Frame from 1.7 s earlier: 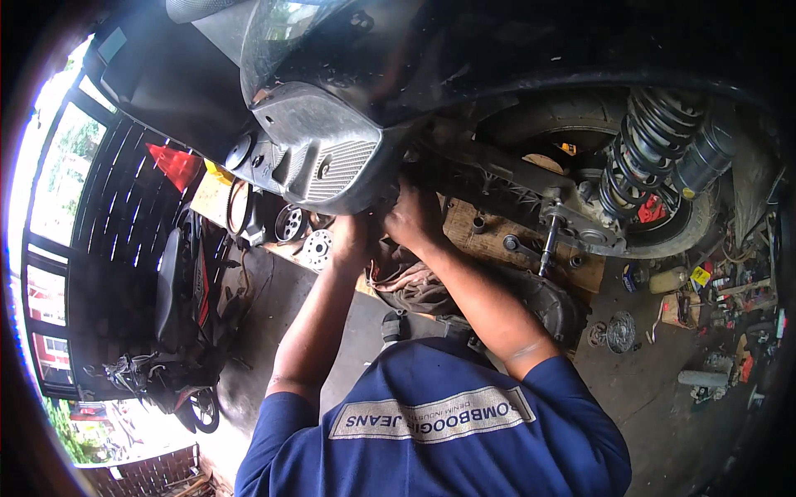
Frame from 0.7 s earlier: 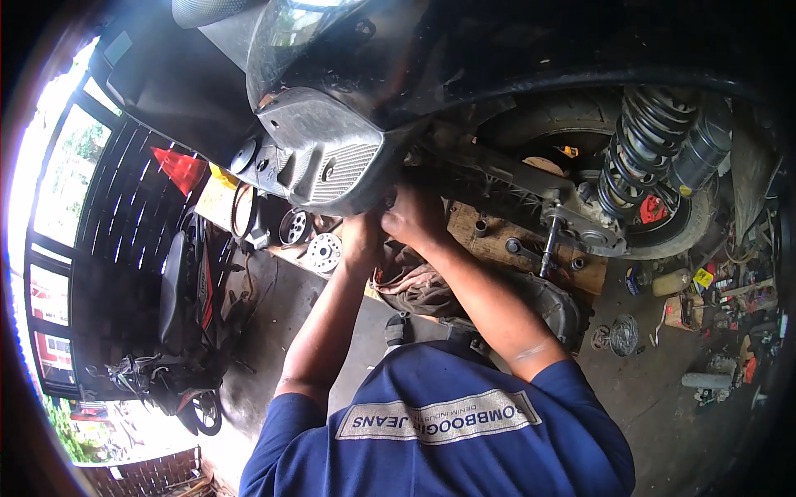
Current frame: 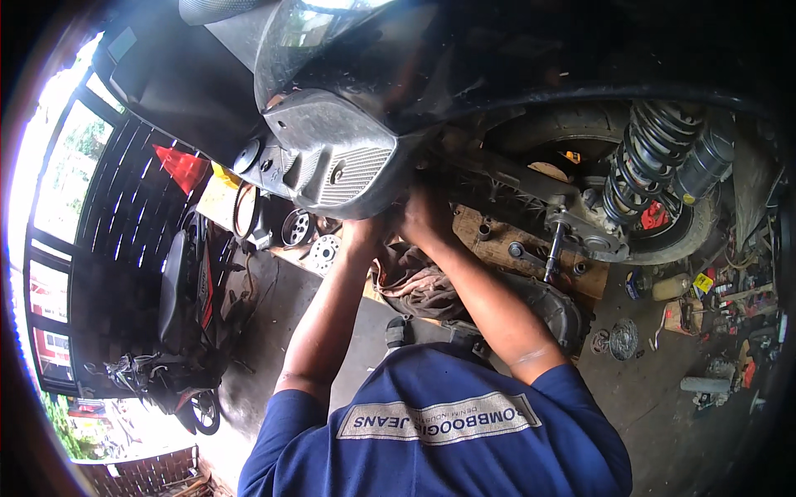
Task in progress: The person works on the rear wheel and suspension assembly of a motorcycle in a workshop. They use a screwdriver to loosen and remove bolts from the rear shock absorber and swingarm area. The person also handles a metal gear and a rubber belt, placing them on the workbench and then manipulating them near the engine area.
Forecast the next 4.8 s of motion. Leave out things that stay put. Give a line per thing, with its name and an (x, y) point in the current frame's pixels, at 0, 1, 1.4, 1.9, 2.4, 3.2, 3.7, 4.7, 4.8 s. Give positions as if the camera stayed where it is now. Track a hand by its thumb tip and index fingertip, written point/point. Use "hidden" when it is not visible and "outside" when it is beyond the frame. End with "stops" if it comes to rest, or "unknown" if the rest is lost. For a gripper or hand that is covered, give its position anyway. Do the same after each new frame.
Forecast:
round metal variator pulley: (396, 209) (404, 194) (406, 191) (409, 184) (409, 184) (431, 182) hidden hidden hidden
left hand: (392, 185)/(388, 176) (395, 172)/(394, 162) (386, 167)/(392, 164) (390, 171)/(386, 159) (389, 196)/(388, 189) (402, 183)/(399, 175) (415, 188)/(411, 159) (282, 191)/(282, 189) (274, 180)/(274, 179)
right hand: (383, 201)/(389, 172) (390, 185)/(398, 153) (397, 183)/(403, 152) (404, 179)/(409, 156) (400, 182)/(412, 161) (431, 193)/(441, 171) (425, 235)/(426, 229) (459, 288)/(459, 278) (443, 283)/(443, 274)

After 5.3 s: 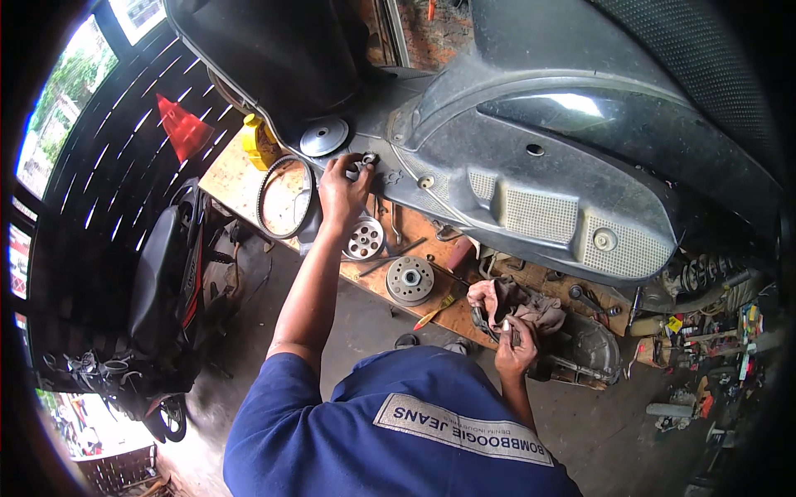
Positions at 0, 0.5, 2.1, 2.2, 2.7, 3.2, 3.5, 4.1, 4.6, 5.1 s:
black toothed rubber drive belt: (285, 196) (285, 196) (254, 266) (258, 282) (507, 373) (619, 353) (632, 346) (629, 344) (626, 340) (624, 334)
left hand: (371, 167)/(359, 159) (367, 162)/(356, 154) (192, 294)/(186, 278) (185, 309)/(180, 291) (380, 359)/(368, 315) (542, 321)/(532, 306) (546, 322)/(531, 305) (531, 248)/(510, 232) (537, 214)/(528, 212) (536, 218)/(527, 216)
right hand: (507, 325)/(508, 318) (500, 313)/(501, 304) (485, 312)/(488, 302) (482, 315)/(487, 301) (577, 387)/(524, 381) (672, 369)/(650, 373) (689, 368)/(664, 377) (674, 356)/(650, 361) (669, 354)/(649, 361) (666, 347)/(646, 354)

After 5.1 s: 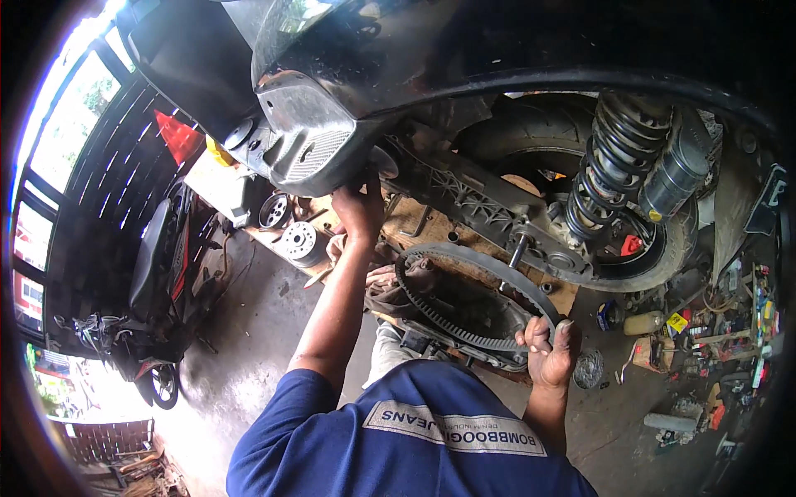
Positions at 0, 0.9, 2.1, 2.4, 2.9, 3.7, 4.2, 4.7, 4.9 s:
black toothed rubber drive belt: (478, 297) (475, 293) (416, 244) (433, 227) (445, 229) (460, 224) (456, 211) (459, 209) (461, 205)
left hand: (373, 169)/(367, 169) (373, 173)/(367, 167) (317, 207)/(366, 198) (340, 166)/(385, 177) (361, 163)/(385, 173) (371, 165)/(388, 168) (367, 159)/(385, 161) (365, 165)/(379, 162) (363, 166)/(378, 165)
right hand: (571, 328)/(539, 336) (569, 317)/(535, 327) (484, 290)/(470, 289) (486, 271)/(480, 284) (530, 269)/(513, 282) (536, 257)/(540, 242) (541, 264)/(551, 252) (524, 270)/(545, 252) (516, 266)/(541, 239)

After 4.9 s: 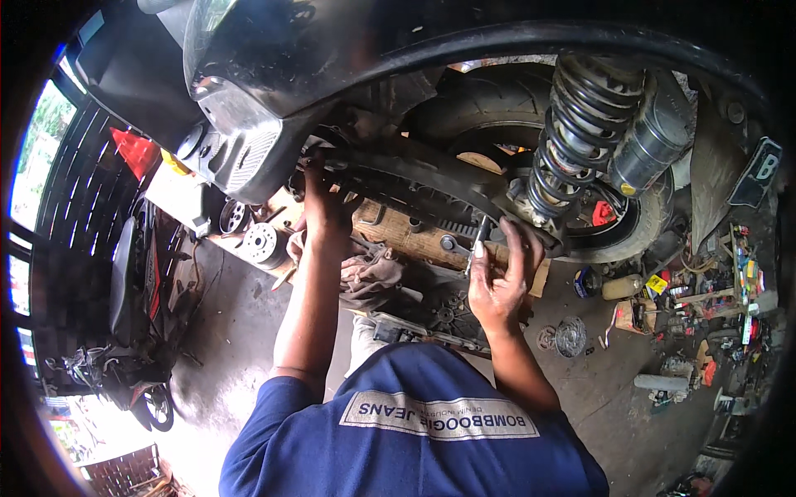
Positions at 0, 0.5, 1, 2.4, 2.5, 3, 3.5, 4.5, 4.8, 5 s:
left hand: (312, 160)/(328, 156) (320, 161)/(332, 159) (327, 156)/(327, 156) (314, 168)/(327, 164) (316, 173)/(330, 168) (310, 170)/(329, 166) (309, 163)/(320, 150) (327, 165)/(330, 149) (329, 166)/(329, 150) (315, 156)/(322, 152)
right hand: (481, 249)/(505, 219) (440, 233)/(447, 199) (449, 228)/(455, 194) (450, 289)/(456, 270) (442, 288)/(449, 269) (504, 254)/(523, 243) (477, 244)/(511, 232) (486, 210)/(508, 219) stops

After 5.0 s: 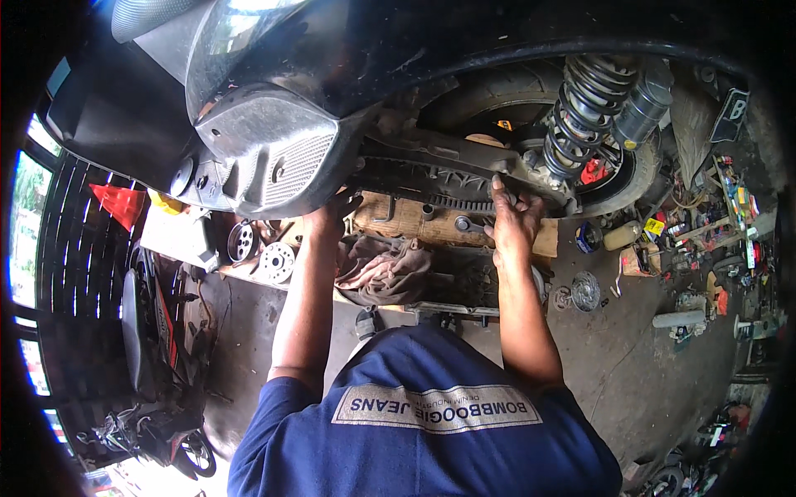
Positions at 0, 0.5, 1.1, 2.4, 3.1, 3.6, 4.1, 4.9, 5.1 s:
left hand: (327, 163)/(329, 159) (319, 172)/(326, 163) (331, 176)/(325, 157) (337, 180)/(326, 158) (312, 179)/(321, 168) (310, 186)/(320, 174) (306, 194)/(325, 186) (310, 191)/(328, 178) (311, 186)/(327, 171)
right hand: (496, 182)/(518, 187) (505, 185)/(520, 192) (515, 227)/(486, 218) (448, 212)/(438, 204) (435, 205)/(428, 203) (429, 228)/(427, 220) (422, 234)/(420, 227) (424, 240)/(421, 236) (427, 239)/(423, 236)

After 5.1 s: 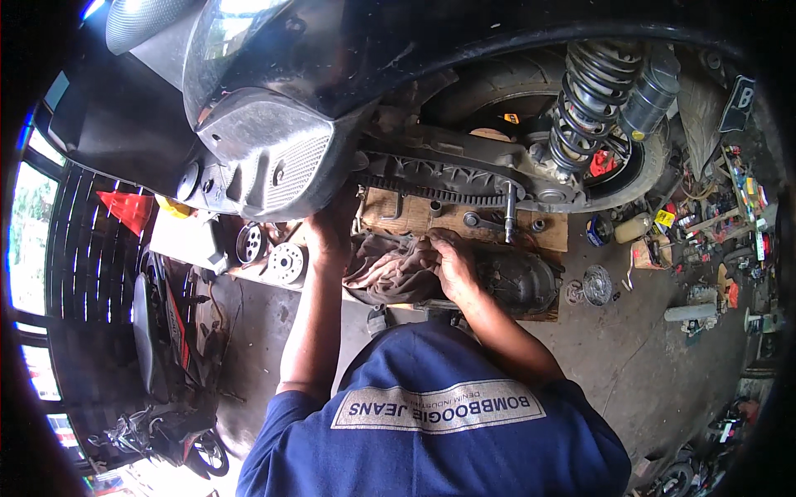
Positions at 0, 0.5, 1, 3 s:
left hand: (316, 186)/(332, 171) (301, 194)/(328, 172) (304, 192)/(332, 177) (364, 198)/(362, 191)
right hand: (434, 236)/(431, 233) (446, 227)/(446, 219) (474, 233)/(473, 225) (447, 227)/(444, 226)

